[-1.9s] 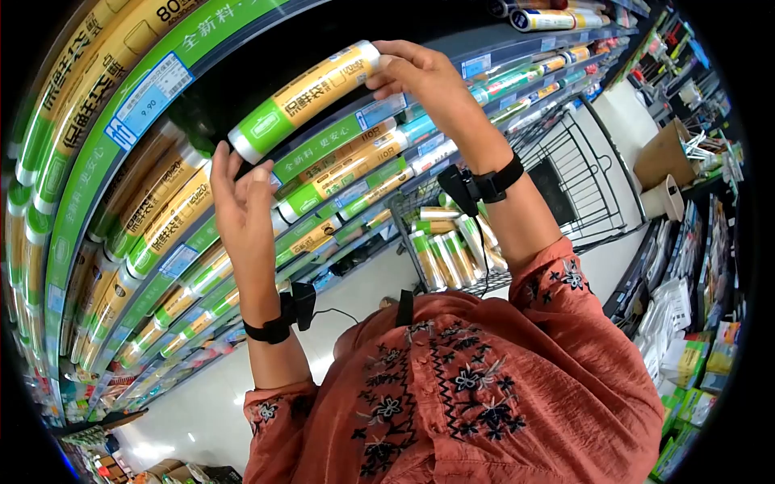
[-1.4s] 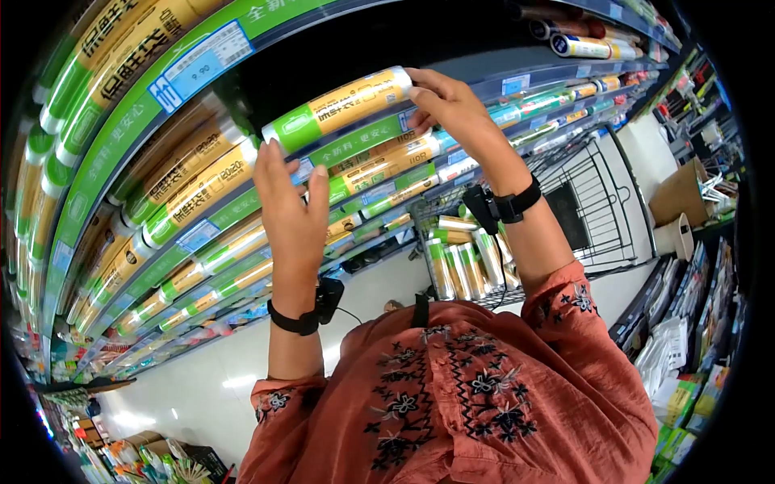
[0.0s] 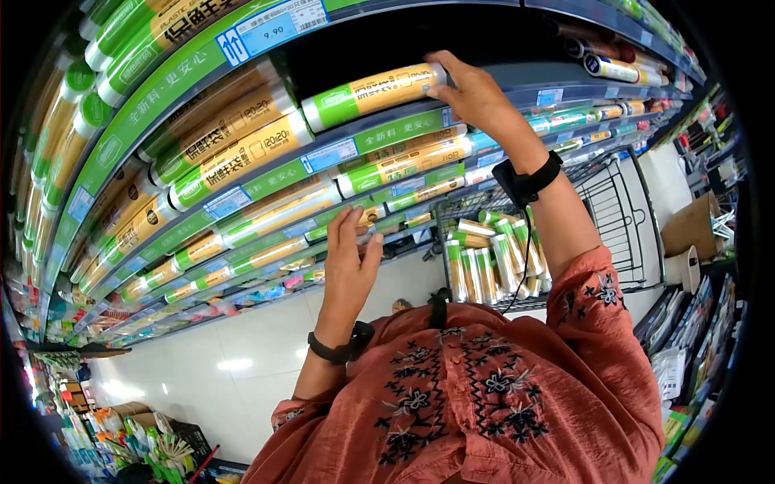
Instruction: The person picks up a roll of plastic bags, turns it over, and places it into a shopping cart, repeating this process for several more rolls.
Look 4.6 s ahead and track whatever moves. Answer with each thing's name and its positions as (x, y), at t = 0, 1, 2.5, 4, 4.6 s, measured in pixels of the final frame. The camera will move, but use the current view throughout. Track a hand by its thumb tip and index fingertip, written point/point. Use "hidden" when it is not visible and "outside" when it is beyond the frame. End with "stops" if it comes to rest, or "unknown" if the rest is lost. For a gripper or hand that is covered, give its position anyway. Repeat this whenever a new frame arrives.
green and yellow plastic bag roll: (373, 94) (372, 76) stops
green and yellow plastic bag roll: hidden (512, 257) (494, 238) (457, 211) (426, 151)
left hand: (378, 237)/(360, 210) (452, 246)/(440, 231) (474, 205)/(468, 211) (413, 198)/(413, 196) (373, 164)/(347, 141)
right hand: (429, 88)/(427, 58) (518, 244)/(520, 241) (541, 240)/(527, 233) (524, 191)/(505, 201) (507, 150)/(496, 120)

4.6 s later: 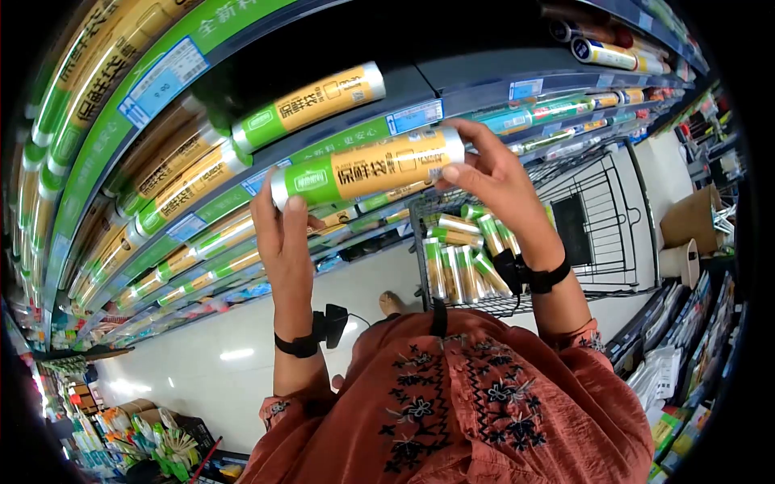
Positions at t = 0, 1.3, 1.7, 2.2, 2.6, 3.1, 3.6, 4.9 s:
green and yellow plastic bag roll: (367, 167) (319, 105) (312, 97) stops
green and yellow plastic bag roll: hidden hidden hidden hidden (523, 241) (510, 240) (505, 241) (451, 218)
left hand: (294, 198)/(274, 170) (297, 162)/(256, 131) (337, 185)/(312, 149) (416, 249)/(406, 225) (450, 266)/(441, 248) (486, 276)/(478, 264) (487, 277)/(477, 266) (386, 207)/(390, 193)
right hand: (448, 169)/(445, 128) (385, 95)/(391, 65) (401, 98)/(400, 69) (502, 138)/(494, 126) (540, 224)/(539, 226) (510, 248)/(518, 242) (504, 250)/(513, 248) (521, 219)/(500, 199)

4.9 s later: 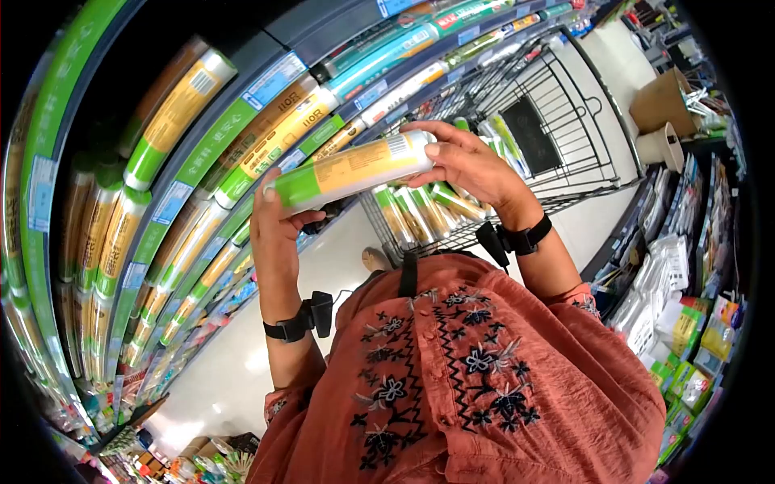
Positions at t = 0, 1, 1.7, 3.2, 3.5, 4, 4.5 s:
green and yellow plastic bag roll: (351, 171) (270, 149) (249, 156) (187, 112) (171, 73) stops
left hand: (269, 190)/(280, 169) (196, 218)/(200, 187) (171, 233)/(179, 204) (170, 180)/(152, 158) (179, 177)/(164, 154) (360, 213)/(357, 198) (397, 216)/(391, 212)
right hand: (428, 146)/(403, 130) (344, 101)/(336, 97) (291, 80)/(297, 110) (219, 87)/(217, 57) (255, 85)/(252, 68) (465, 124)/(461, 120) (445, 179)/(448, 175)

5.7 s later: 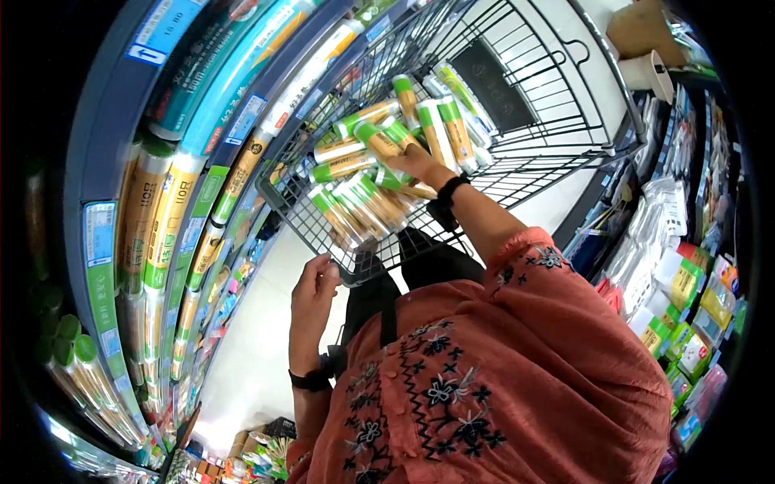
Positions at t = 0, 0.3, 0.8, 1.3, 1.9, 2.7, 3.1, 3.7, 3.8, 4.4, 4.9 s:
green and yellow plastic bag roll: (387, 150) (369, 175) (261, 274) (170, 299) (149, 298) (79, 261) (77, 251) (43, 238) stops
left hand: (333, 268)/(330, 258) (289, 256)/(276, 231) (183, 335)/(175, 293) (147, 396)/(115, 362) (138, 405)/(108, 376) (96, 404)/(80, 375) (93, 402)/(77, 373) (181, 352)/(173, 324) (226, 330)/(222, 307) (312, 265)/(310, 250) (329, 260)/(327, 249)
right hand: (384, 163)/(398, 150) (408, 179)/(400, 170) (326, 318)/(292, 250) (205, 345)/(159, 254) (180, 376)/(122, 294) (55, 326)/(53, 284) (52, 318)/(47, 264) (164, 250)/(164, 219) (254, 203)/(249, 178) (471, 129)/(470, 126) (431, 151)/(441, 143)

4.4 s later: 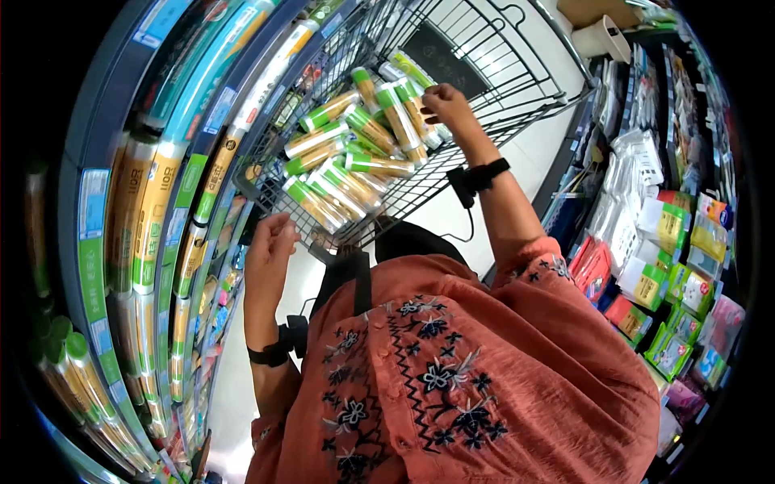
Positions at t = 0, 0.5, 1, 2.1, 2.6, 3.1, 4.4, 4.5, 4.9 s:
green and yellow plastic bag roll: (397, 117) (394, 114) (394, 111) (352, 272) (356, 285) (321, 298) (318, 283) (323, 277) (279, 289)
left hand: (290, 227)/(288, 217) (306, 224)/(304, 218) (313, 236)/(310, 231) (300, 306)/(307, 292) (307, 319)/(299, 298) (260, 328)/(265, 295) (266, 350)/(261, 315) (274, 352)/(268, 315) (247, 375)/(231, 336)
right hand: (423, 95)/(423, 95) (394, 132)/(403, 123) (387, 126)/(401, 131) (385, 246)/(362, 234) (398, 266)/(374, 249) (375, 286)/(360, 241) (391, 237)/(358, 206) (402, 229)/(367, 198) (368, 217)/(331, 181)

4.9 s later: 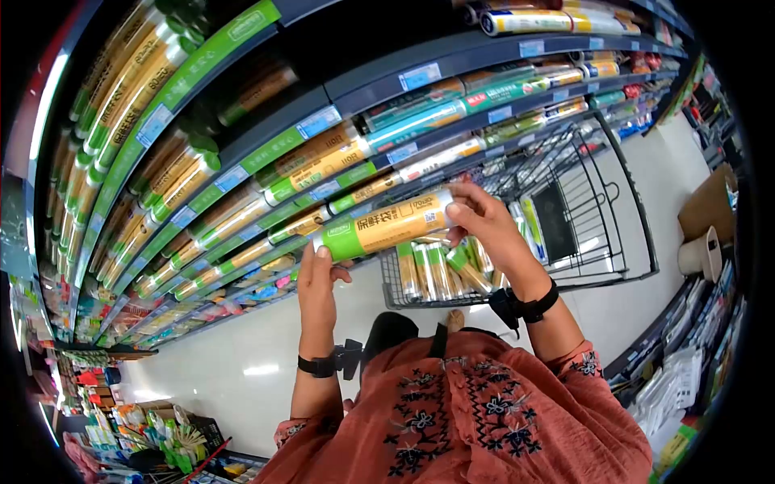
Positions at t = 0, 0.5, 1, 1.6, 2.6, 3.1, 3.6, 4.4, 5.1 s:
green and yellow plastic bag roll: (385, 225) (262, 124) (255, 109) stops
green and yellow plastic bag roll: (517, 246) (517, 246) (517, 246) (517, 246) (517, 246) (517, 246) (515, 250) (520, 263) (441, 192)
left hand: (322, 249)/(330, 235) (218, 158)/(220, 148) (228, 136)/(217, 129) (232, 149)/(228, 138) (323, 240)/(325, 229) (400, 258)/(398, 253) (419, 276)/(417, 271) (421, 276)/(417, 273) (355, 208)/(361, 197)
right hand: (453, 205)/(445, 196) (304, 102)/(314, 91) (288, 97)/(306, 87) (282, 97)/(302, 83) (438, 152)/(454, 139) (525, 240)/(530, 244) (511, 233)/(520, 217) (515, 242)/(525, 236) (494, 182)/(489, 171)

